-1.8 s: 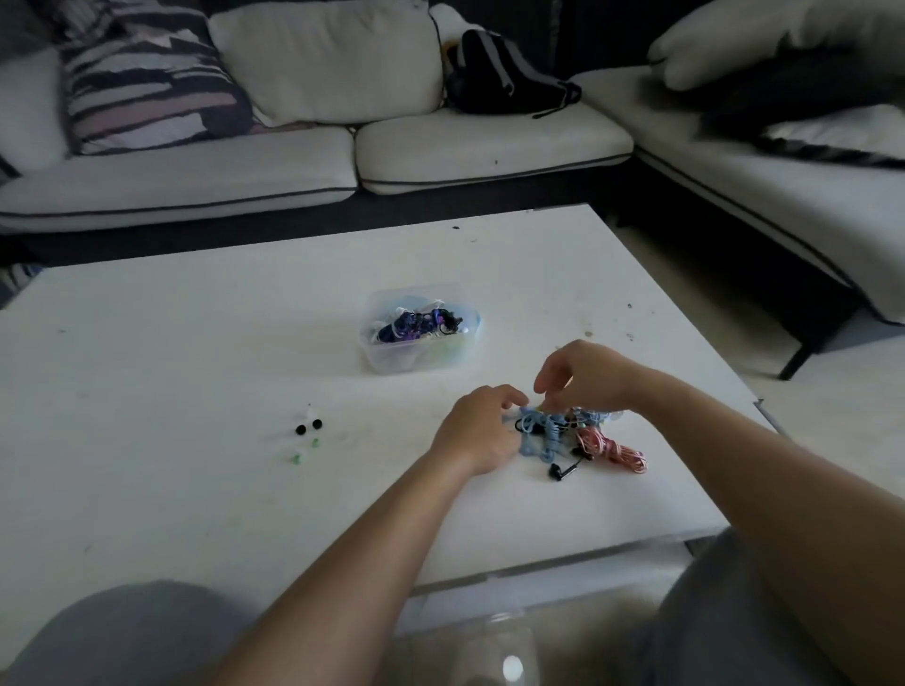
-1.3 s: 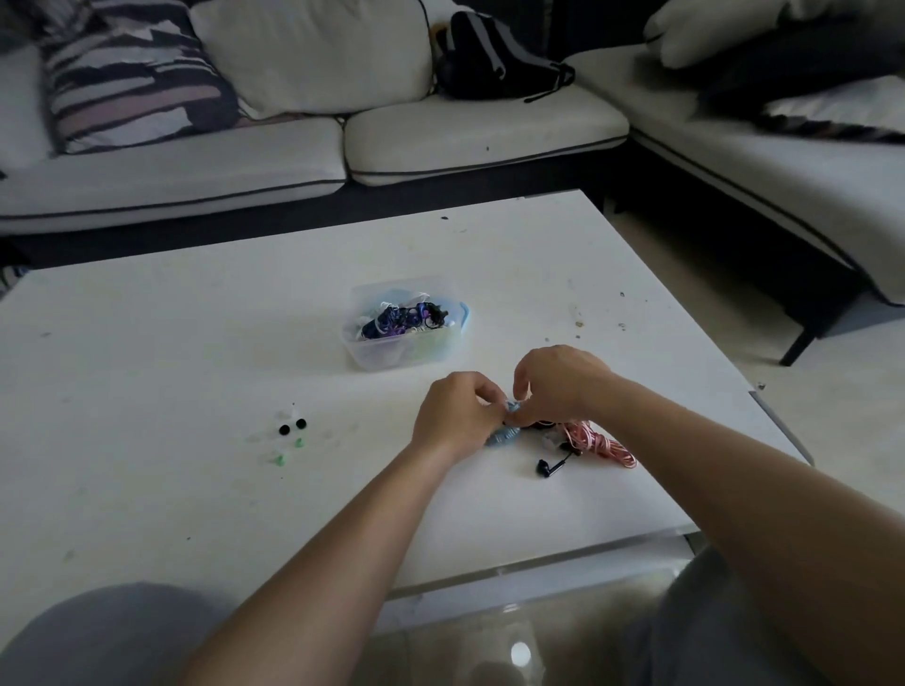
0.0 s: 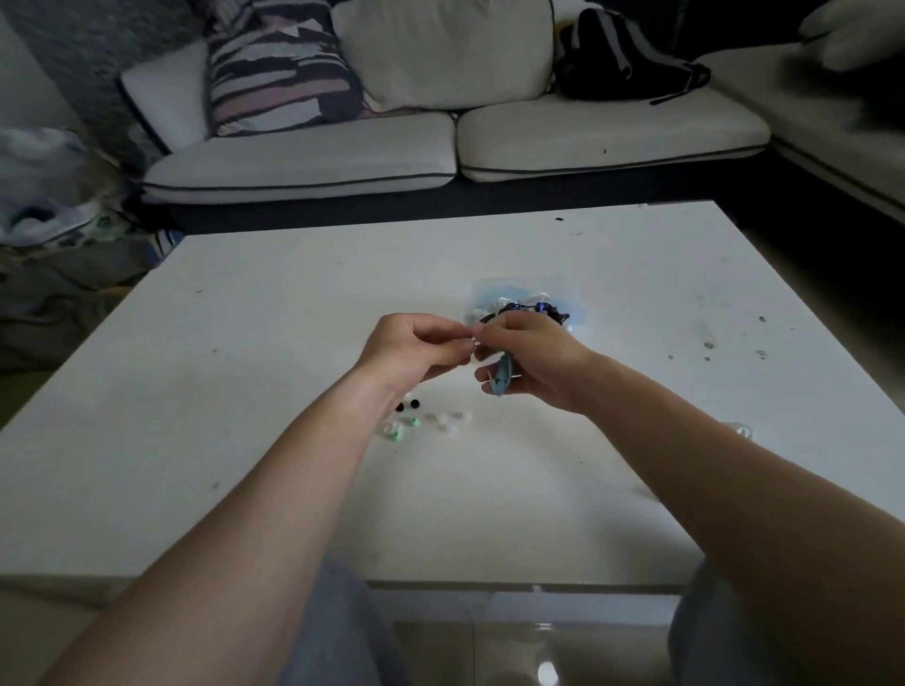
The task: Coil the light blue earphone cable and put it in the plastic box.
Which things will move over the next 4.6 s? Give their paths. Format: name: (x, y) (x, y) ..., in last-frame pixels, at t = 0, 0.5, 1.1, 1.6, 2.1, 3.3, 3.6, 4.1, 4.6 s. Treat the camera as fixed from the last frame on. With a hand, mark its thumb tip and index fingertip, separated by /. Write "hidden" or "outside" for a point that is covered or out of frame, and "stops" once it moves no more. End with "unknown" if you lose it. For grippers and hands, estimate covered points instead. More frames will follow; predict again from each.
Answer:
light blue earphones, tightly bundled: (501, 372) (485, 367) (495, 360) (493, 353) (489, 352) (506, 353) (506, 353) (507, 351) (512, 344)
translucent white ear tip: hidden hidden hidden hidden (436, 313) (447, 320) (450, 322) (463, 310) hidden
left hand: (472, 349)/(472, 335) (445, 339)/(446, 328) (401, 390)/(414, 384) (436, 330)/(440, 324) (431, 315)/(439, 310) (444, 327)/(450, 314) (447, 330)/(452, 316) (436, 347)/(447, 341) (445, 422)/(451, 414)
right hand: (472, 331)/(472, 347) (456, 330)/(452, 343) (479, 342)/(452, 332) (467, 322)/(459, 323) (460, 316)/(456, 318) (467, 322)/(461, 326) (468, 322)/(462, 328) (475, 313)/(466, 318) (489, 307)/(483, 312)

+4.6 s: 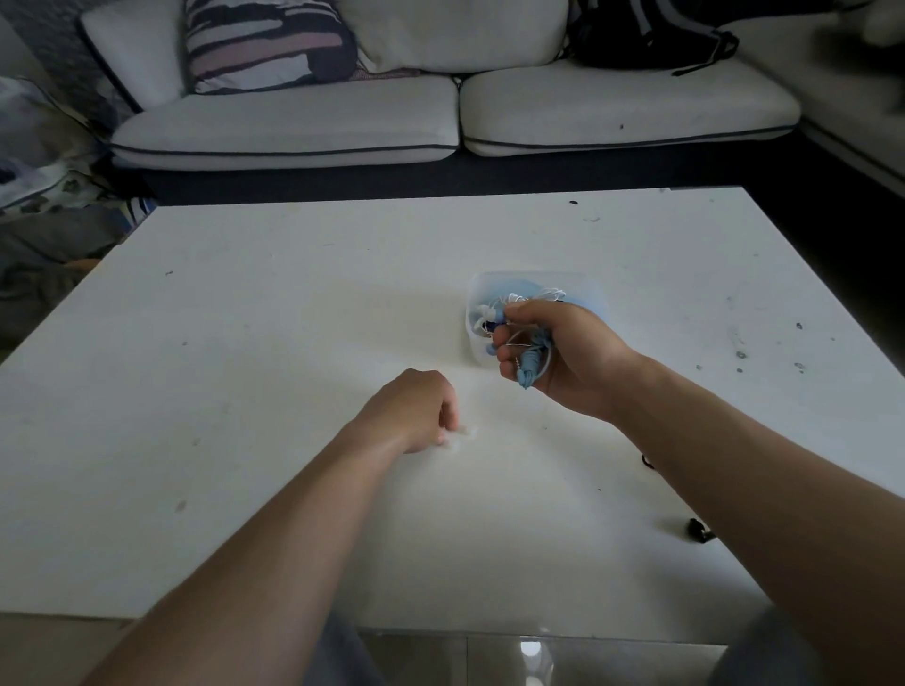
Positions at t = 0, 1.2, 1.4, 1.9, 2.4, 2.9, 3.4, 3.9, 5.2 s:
light blue earphones, tightly bundled: (529, 359) (508, 363) (512, 359) (511, 355) (516, 355) (514, 352) (517, 354) (520, 357) (536, 399)
left hand: (444, 438)/(452, 429) (466, 329)/(471, 325) (462, 326)/(466, 321) (465, 334)/(460, 314) (457, 327)/(465, 314) (456, 325)/(461, 310) (460, 329)/(462, 313) (462, 331)/(464, 315) (485, 354)/(499, 348)
right hand: (503, 314)/(496, 320) (466, 330)/(464, 336) (480, 328)/(473, 334) (487, 315)/(470, 311) (483, 305)/(490, 314) (487, 311)/(468, 309) (484, 310)/(474, 317) (487, 316)/(476, 326) (482, 380)/(481, 394)

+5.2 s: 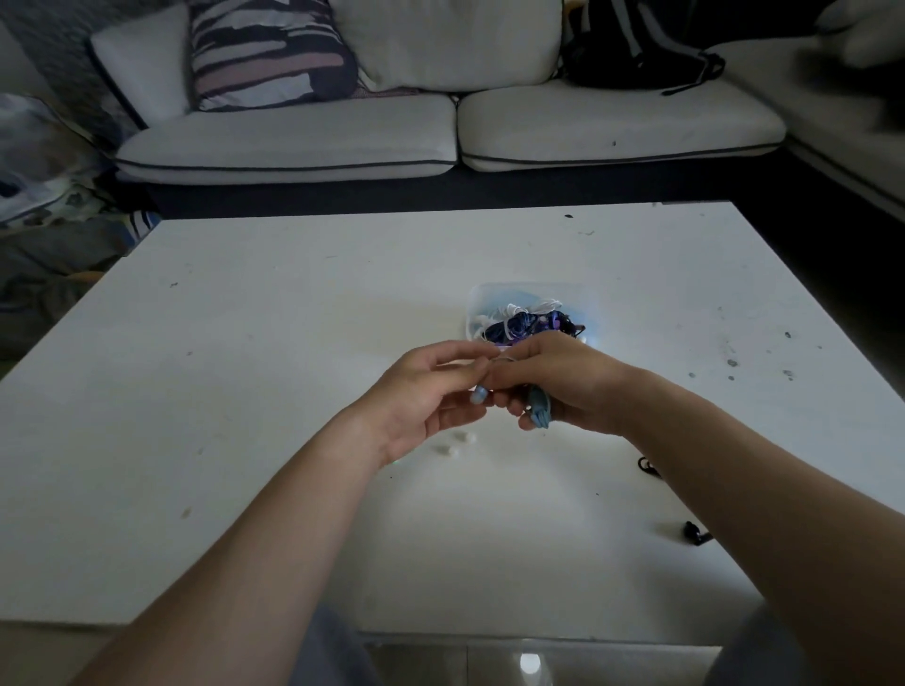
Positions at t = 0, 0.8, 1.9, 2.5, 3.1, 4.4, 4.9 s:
light blue earphones, tightly bundled: (536, 405) (516, 294) (513, 303) stops
light blue earphones, loosely coiled: hidden (661, 447) (661, 447) (661, 447) (651, 465) (520, 394) (538, 393)
translucent white ear tip: (470, 437) (470, 437) (470, 437) (470, 437) (470, 437) (470, 437) (475, 409)
left hand: (487, 362)/(500, 356) (496, 292)/(494, 288) (645, 457)/(661, 433) (680, 437)/(683, 399) (670, 460)/(668, 454) (467, 372)/(461, 351) (469, 431)/(471, 420)
right hand: (484, 387)/(483, 400) (530, 262)/(530, 267) (681, 461)/(687, 441) (699, 390)/(699, 408) (703, 447)/(696, 455) (477, 365)/(484, 367) (500, 366)/(490, 366)

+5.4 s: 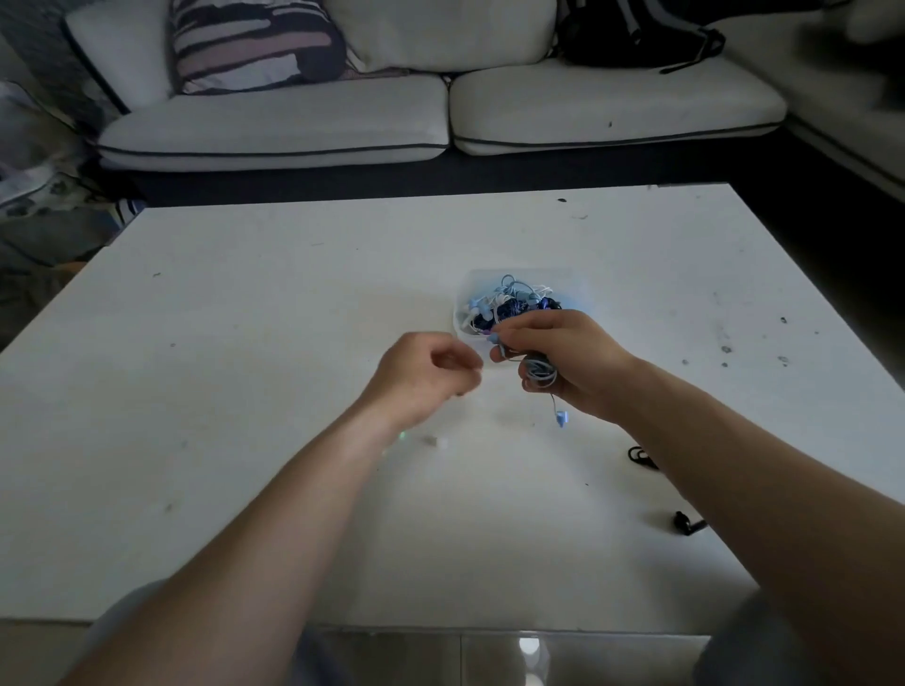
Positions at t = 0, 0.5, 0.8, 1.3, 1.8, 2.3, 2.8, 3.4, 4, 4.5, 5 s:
light blue earphones, loosely coiled: (539, 371) (541, 368) (541, 367) (555, 372) stops
translucent white ear tip: (461, 366) (471, 323) (474, 324) (481, 333) (482, 340) (486, 344) (489, 340) stops
left hand: (475, 378)/(478, 368) (471, 331)/(472, 316) (475, 337)/(475, 319) (475, 341)/(477, 326) (478, 347)/(479, 328) (483, 352)/(483, 335) stops

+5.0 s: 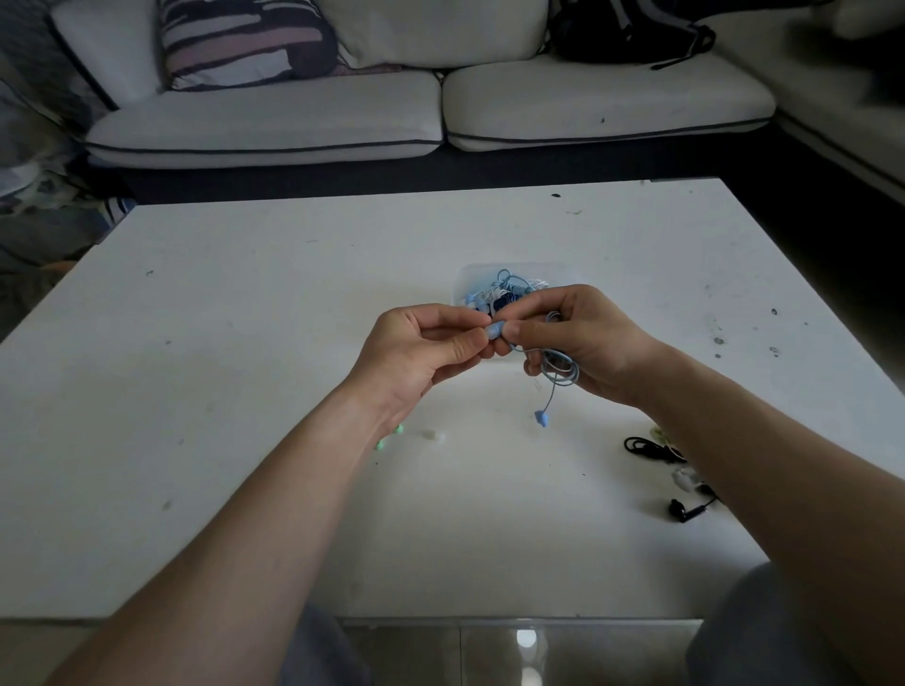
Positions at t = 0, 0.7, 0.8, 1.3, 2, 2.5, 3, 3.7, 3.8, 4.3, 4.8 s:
light blue earphones, loosely coiled: (559, 366) (559, 364) (560, 367) (539, 355) (525, 381) (517, 400) (523, 391) (525, 379) (525, 380) (530, 380) (536, 385)
translucent white ear tip: (491, 331) (494, 332) (495, 335) (506, 293) hidden hidden hidden hidden hidden hidden hidden
translucent white ear tip: (437, 436) (437, 436) (437, 436) (437, 436) (437, 436) (437, 436) (442, 395) (452, 321) (454, 322) (460, 326) (465, 339)
left hand: (487, 341)/(487, 324) (488, 341)/(495, 325) (490, 342)/(498, 327) (514, 403)/(537, 367) (471, 360)/(474, 336) (459, 345)/(461, 350) (440, 433)/(450, 432) (446, 334)/(449, 311) (451, 336)/(451, 313) (451, 333)/(455, 317) (459, 344)/(461, 326)
right hand: (504, 335)/(495, 337) (506, 335)/(498, 338) (506, 336)/(501, 340) (517, 296)/(514, 301) (490, 336)/(484, 346) (471, 359)/(467, 364) (483, 344)/(474, 352) (476, 327)/(476, 330) (476, 327)/(474, 330) (479, 332)/(474, 333) (481, 341)/(476, 347)

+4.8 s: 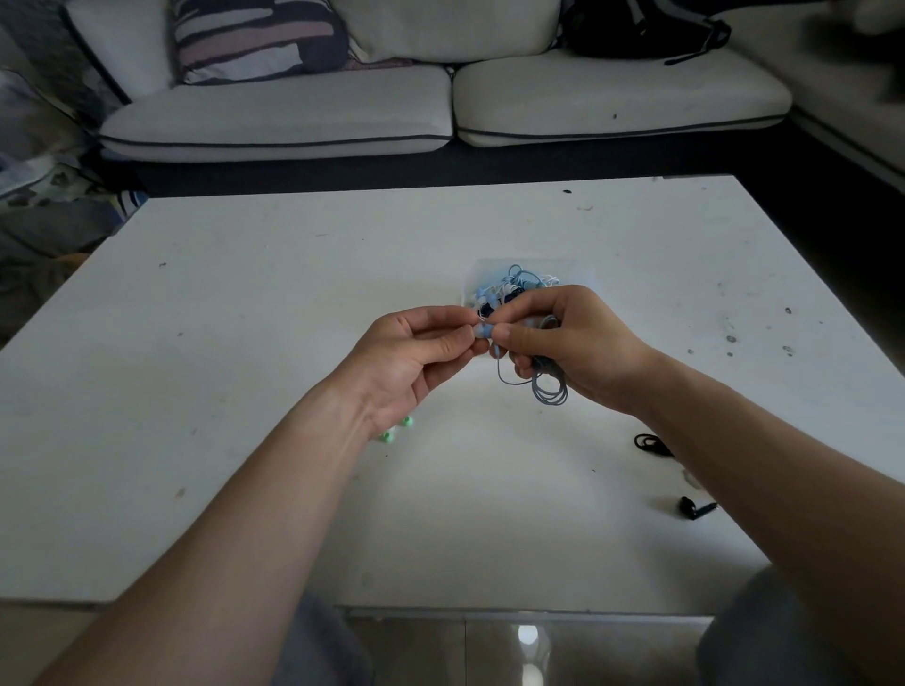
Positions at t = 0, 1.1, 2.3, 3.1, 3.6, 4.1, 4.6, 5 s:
translucent white ear tip: (479, 331) (490, 338) (494, 345) (494, 344) stops
left hand: (471, 337)/(474, 319) (481, 345)/(483, 326) (486, 352)/(489, 333) (485, 348)/(490, 330) (486, 342)/(491, 331) stops

